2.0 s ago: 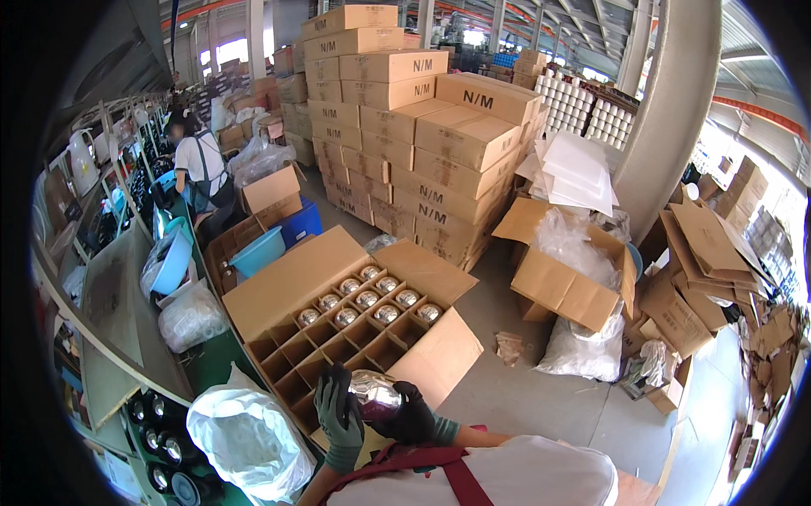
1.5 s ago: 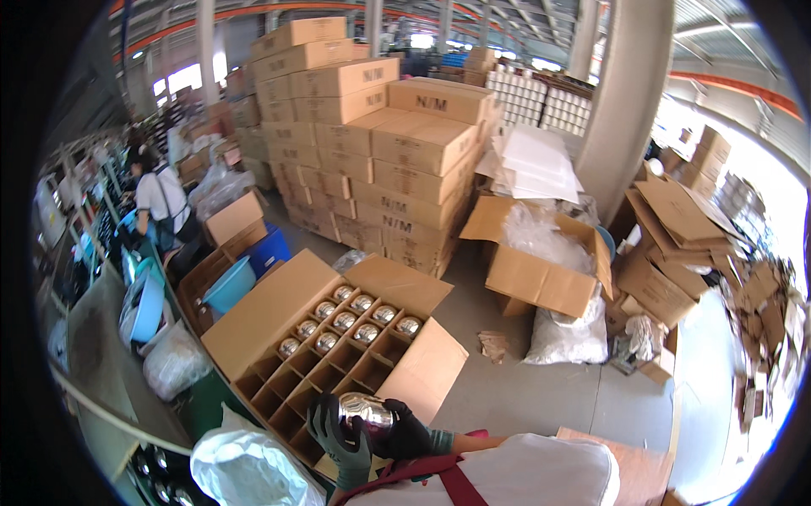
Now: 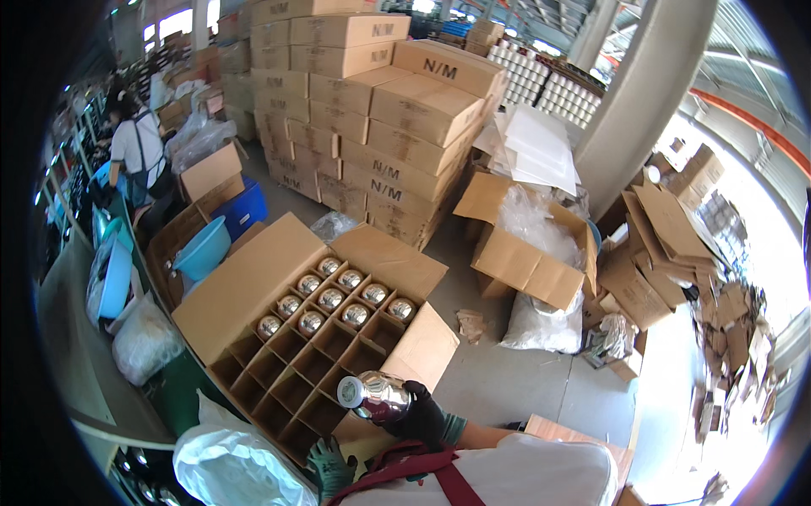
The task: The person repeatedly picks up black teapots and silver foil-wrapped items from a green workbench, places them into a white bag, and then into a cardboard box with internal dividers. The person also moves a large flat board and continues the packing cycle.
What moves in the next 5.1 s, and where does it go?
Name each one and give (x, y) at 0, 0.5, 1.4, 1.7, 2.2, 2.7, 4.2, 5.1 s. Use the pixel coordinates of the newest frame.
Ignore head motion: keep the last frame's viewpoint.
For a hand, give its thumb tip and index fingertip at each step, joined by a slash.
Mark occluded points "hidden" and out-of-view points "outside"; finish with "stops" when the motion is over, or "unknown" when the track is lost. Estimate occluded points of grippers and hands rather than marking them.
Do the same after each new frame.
silver glass flask liner: (378, 396) (350, 412) (294, 433) (279, 462) (290, 490) (292, 493) hidden outside
translucent silicone ring: (350, 392) (317, 413) (280, 422) (268, 465) (273, 494) (281, 502) hidden hidden
left hand: (353, 461)/(328, 439) (335, 437)/(319, 420) outside outside outside unknown
right hand: (407, 385)/(374, 388) (383, 397)/(344, 393) (307, 407)/(305, 434) (286, 435)/(284, 461) (295, 468)/(291, 483) (295, 474)/(286, 484) outside outside

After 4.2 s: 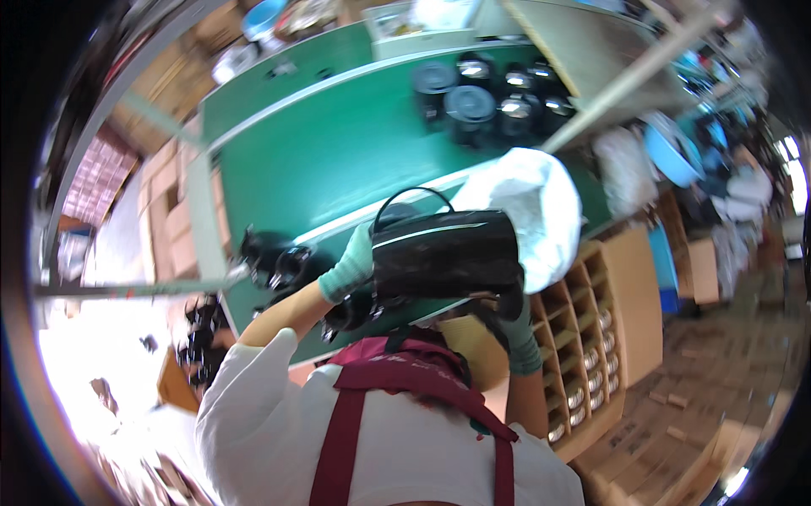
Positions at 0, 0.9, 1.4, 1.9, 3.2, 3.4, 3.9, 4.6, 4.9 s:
black plastic jug shell: (444, 254) (423, 126) stops
translucent silicone ring: hidden hidden hidden (524, 236) (471, 208) hidden hidden hidden hidden
left hand: (402, 244)/(409, 221) (377, 238)/(381, 225) (503, 238)/(497, 229) (528, 252)/(530, 237) (487, 210)/(483, 201) (494, 242)/(497, 234) (546, 343)/(553, 336) (546, 353)/(554, 346) (548, 351)/(556, 343)
right hand: (472, 307)/(484, 270) (480, 206)/(489, 189) (578, 361)/(591, 360) (585, 332)/(598, 329) (472, 232)/(474, 235) (518, 293)/(524, 286) (476, 450)/(470, 445) (518, 410)/(512, 406) (511, 408)/(506, 405)

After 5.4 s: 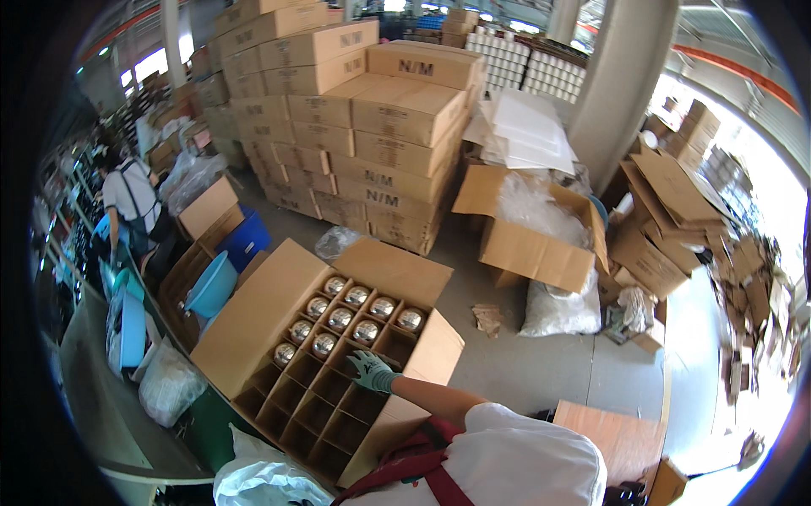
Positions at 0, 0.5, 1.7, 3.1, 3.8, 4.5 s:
silver glass flask liner: (323, 344) (323, 344) (320, 345) (342, 361) (341, 382) (325, 405)
translucent silicone ring: hidden (295, 480) (311, 484) (301, 376) (306, 394) hidden
left hand: (313, 445)/(301, 444) (302, 466)/(291, 467) (319, 471)/(311, 472) (305, 395)/(298, 384) (317, 414)/(298, 398) (302, 406)/(281, 386)
right hand: (354, 380)/(352, 359) (337, 367)/(332, 349) (327, 355)/(318, 330) (377, 357)/(367, 322) (369, 382)/(365, 348) (356, 416)/(344, 386)

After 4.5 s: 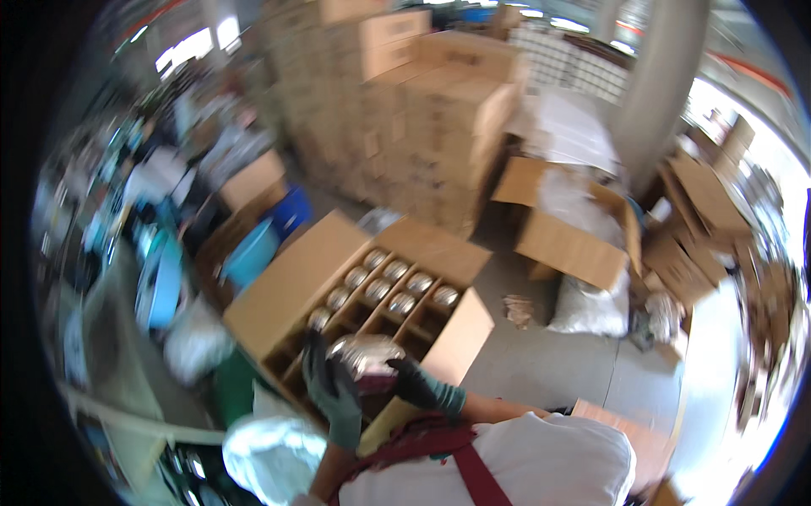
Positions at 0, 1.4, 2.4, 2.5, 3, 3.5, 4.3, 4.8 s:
silver glass flask liner: (365, 362) (381, 459) hidden hidden outside outside stops
silver glass flask liner: (402, 304) (402, 304) (402, 304) (402, 304) (402, 304) (402, 304) (415, 305) (390, 366)
left hand: (342, 359)/(325, 338) outside outside outside outside outside (300, 470)/(290, 467) (336, 420)/(330, 408)
right hand: (390, 380)/(383, 350) (410, 455)/(391, 449) outside/(317, 505) outside outside (314, 447)/(299, 439) (421, 321)/(413, 295) (404, 363)/(393, 344)

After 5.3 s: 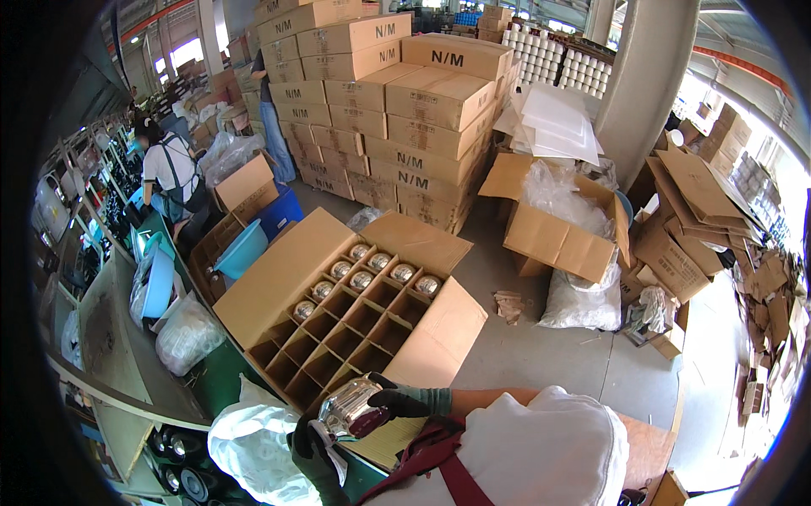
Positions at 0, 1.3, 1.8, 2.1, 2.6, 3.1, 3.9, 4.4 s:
silver glass flask liner: (351, 410) (349, 431) (357, 447) (362, 462) hidden hidden outside outside
silver glass flask liner: (361, 281) (361, 281) (361, 281) (361, 281) (361, 281) (361, 281) (361, 281) (389, 270)
translucent silicone ring: (319, 433) (334, 419) (344, 442) (370, 477) hidden hidden hidden hidden
left hand: (311, 430)/(305, 419) outside outside outside outside outside outside (300, 433)/(292, 433)
right hand: (372, 399)/(356, 386) (369, 428)/(354, 425) (367, 410)/(360, 439) (385, 440)/(364, 441) (349, 488)/(321, 489) outside (283, 439)/(265, 432) (398, 274)/(398, 256)

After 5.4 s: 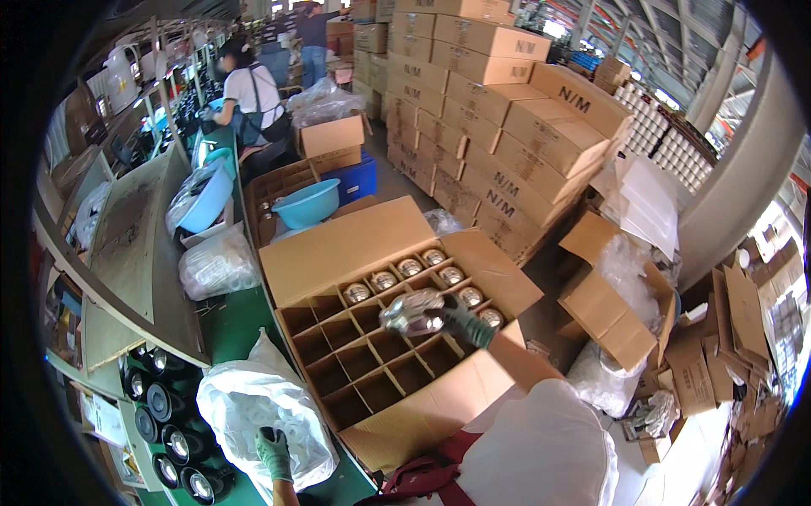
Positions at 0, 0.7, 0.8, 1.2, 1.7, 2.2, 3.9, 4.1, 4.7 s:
silver glass flask liner: (413, 314) (317, 440) (313, 450) (312, 497) outside hidden outside stops
translucent silicone ring: hidden (292, 462) (289, 478) outside outside hidden hidden hidden hidden
left hand: (281, 434)/(270, 434) (307, 472)/(290, 467) (310, 481)/(283, 478) outside outside outside outside (286, 494)/(270, 481) (291, 435)/(283, 435)
right hand: (424, 318)/(424, 300) (354, 433)/(342, 402) (354, 437)/(342, 405) (356, 466)/(342, 457) (335, 505)/(318, 501) outside (278, 437)/(266, 425) (358, 313)/(357, 297) (353, 310)/(355, 286)

